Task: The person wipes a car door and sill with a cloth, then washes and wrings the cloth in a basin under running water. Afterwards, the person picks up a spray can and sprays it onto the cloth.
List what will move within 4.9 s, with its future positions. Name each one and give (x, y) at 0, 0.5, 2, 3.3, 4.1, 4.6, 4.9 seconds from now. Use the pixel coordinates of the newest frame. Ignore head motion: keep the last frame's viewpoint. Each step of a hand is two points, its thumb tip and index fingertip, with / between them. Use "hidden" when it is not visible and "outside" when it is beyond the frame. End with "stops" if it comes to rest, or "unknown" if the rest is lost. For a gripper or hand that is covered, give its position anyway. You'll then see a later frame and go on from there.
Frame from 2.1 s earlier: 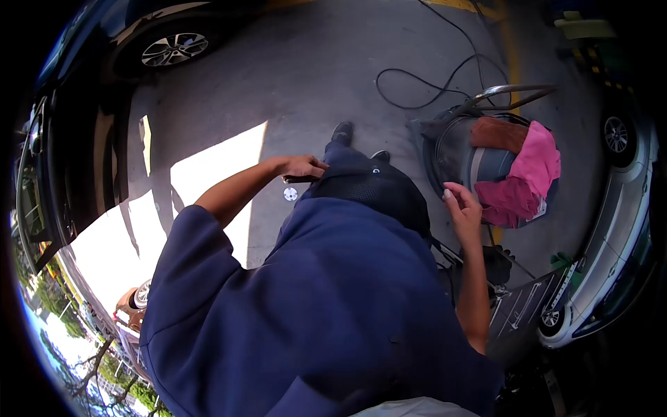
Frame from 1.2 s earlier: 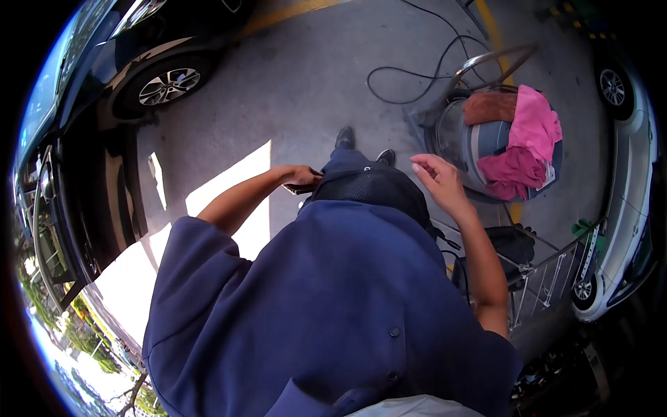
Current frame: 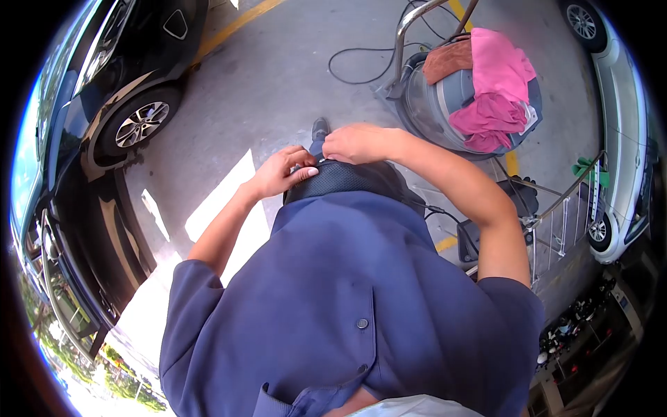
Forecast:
left hand: (315, 173)/(312, 166) (320, 174)/(320, 171) (364, 176)/(353, 167) (288, 209)/(287, 214) (290, 240)/(292, 234) (288, 222)/(292, 219) (280, 244)/(288, 243)
right hand: (331, 160)/(333, 157) (373, 169)/(375, 163) (440, 198)/(442, 193) (434, 212)/(423, 206) (360, 298)/(360, 284) (481, 114)/(506, 121) (489, 110)/(499, 114)

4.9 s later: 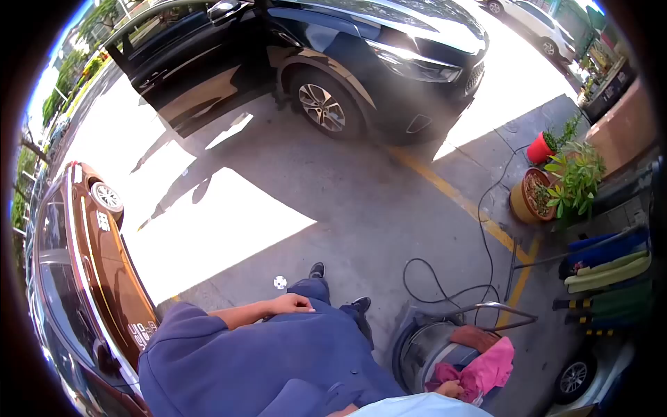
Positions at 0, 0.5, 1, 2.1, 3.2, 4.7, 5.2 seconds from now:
dark pink cloth: (448, 379) (470, 298) (210, 169) (125, 140) (127, 96) outside outside
left hand: (313, 311)/(310, 314) (270, 242)/(272, 247) (193, 163)/(208, 157) (115, 136)/(119, 137) (123, 101)/(125, 100) (193, 32)/(195, 33) (212, 25)/(212, 27)
right hand: (458, 382)/(460, 389) (486, 300)/(489, 288) (211, 179)/(212, 175) (128, 133)/(130, 142) (125, 93)/(128, 93) outside outside

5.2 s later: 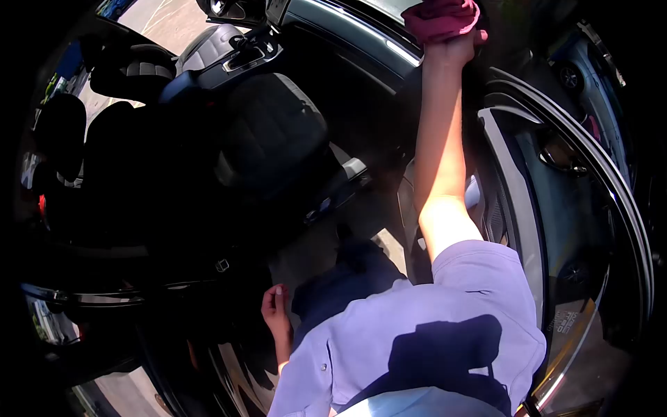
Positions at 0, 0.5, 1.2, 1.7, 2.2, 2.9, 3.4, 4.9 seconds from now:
dark pink cloth: (441, 19) (373, 205) (275, 243) (311, 198) (357, 238) (388, 336) (439, 387) (462, 377)
left hand: (277, 289)/(281, 286) (303, 258)/(303, 255) (290, 280)/(292, 280) (290, 283)/(291, 283) (323, 245)/(323, 244) (367, 328)/(369, 315) (425, 391)/(444, 369) (464, 349)/(464, 349)
right hand: (466, 10)/outside (379, 191)/(381, 188) (273, 248)/(276, 236) (317, 197)/(315, 191) (365, 236)/(369, 230) (412, 339)/(419, 331) (444, 392)/(448, 388) (475, 393)/(485, 384)

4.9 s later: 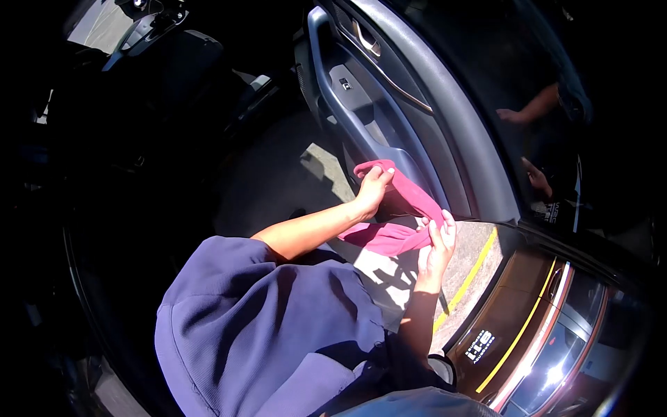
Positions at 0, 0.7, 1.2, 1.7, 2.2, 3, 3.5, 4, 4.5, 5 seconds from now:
dark pink cloth: (404, 208) (460, 175) (441, 150) (486, 308) (519, 263) (543, 120) (513, 46) (489, 2) outside outside
left hand: (390, 170)/(391, 172) (435, 172)/(448, 176) (414, 162)/(414, 154) (479, 311)/(491, 295) (523, 250)/(517, 249) (547, 122)/(543, 124) (517, 48)/(513, 49) outside/(486, 3) outside outside
right hand: (433, 222)/(443, 210) (464, 166)/(491, 151) (454, 154)/(470, 138) (483, 316)/(494, 304) (517, 272)/(520, 269) (544, 125)/(542, 116) (516, 48)/(512, 42) (488, 0)/outside outside outside

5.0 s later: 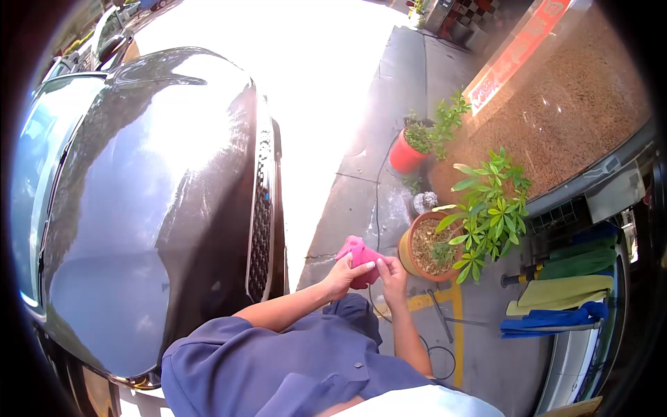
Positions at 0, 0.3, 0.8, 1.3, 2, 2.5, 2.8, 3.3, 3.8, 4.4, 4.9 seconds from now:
dark pink cloth: (361, 262) (382, 169) (386, 69) (386, 34) (360, 48) (415, 23) (443, 17) (455, 18) (456, 24) (468, 20) (467, 24)
left hand: (371, 263)/(373, 259) (375, 158)/(385, 165) (379, 65)/(387, 68) (388, 32)/(390, 35) (368, 51)/(366, 52) (418, 24)/(420, 28) (440, 13)/(442, 16) (455, 16)/(455, 19) (454, 21)/(455, 22) (467, 17)/(468, 19) (465, 21)/(466, 22)
right hand: (379, 262)/(378, 261) (388, 157)/(386, 157) (391, 65)/(390, 65) (398, 44)/(399, 43) (425, 36)/(425, 37) (449, 74)/(449, 75) (454, 74)/(453, 75) (462, 45)/(461, 46) (473, 64)/(473, 65) (476, 37)/(476, 38) (484, 56)/(484, 56)

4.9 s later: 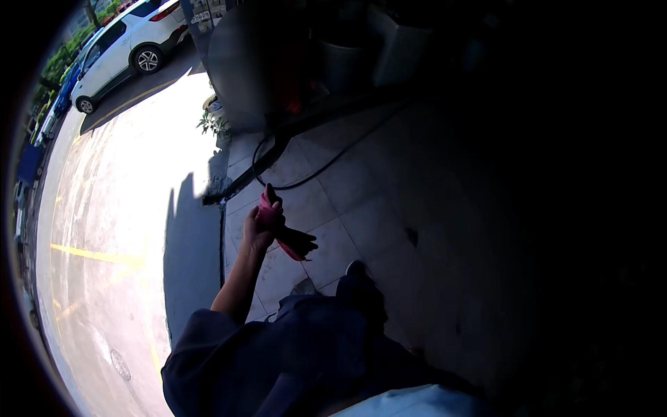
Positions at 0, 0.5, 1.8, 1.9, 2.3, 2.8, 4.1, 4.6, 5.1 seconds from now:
dark pink cloth: (281, 227) (343, 77) outside (350, 4) (339, 11) (337, 21) (338, 21) (340, 28) (336, 21)
left hand: (258, 204)/(270, 200) (326, 61)/(329, 62) outside (343, 2)/(347, 1) (334, 10)/(338, 9) (339, 21)/(339, 24) (338, 15)/(335, 17) (333, 23)/(336, 24) (333, 24)/(336, 24)
right hand: (407, 343)/(406, 344) (412, 145)/(411, 144) (354, 14)/(355, 16) (348, 6)/(351, 8) (343, 4)/(341, 3) (337, 18)/(335, 18) (344, 21)/(343, 25) (337, 28)/(339, 28) (333, 17)/(335, 18)

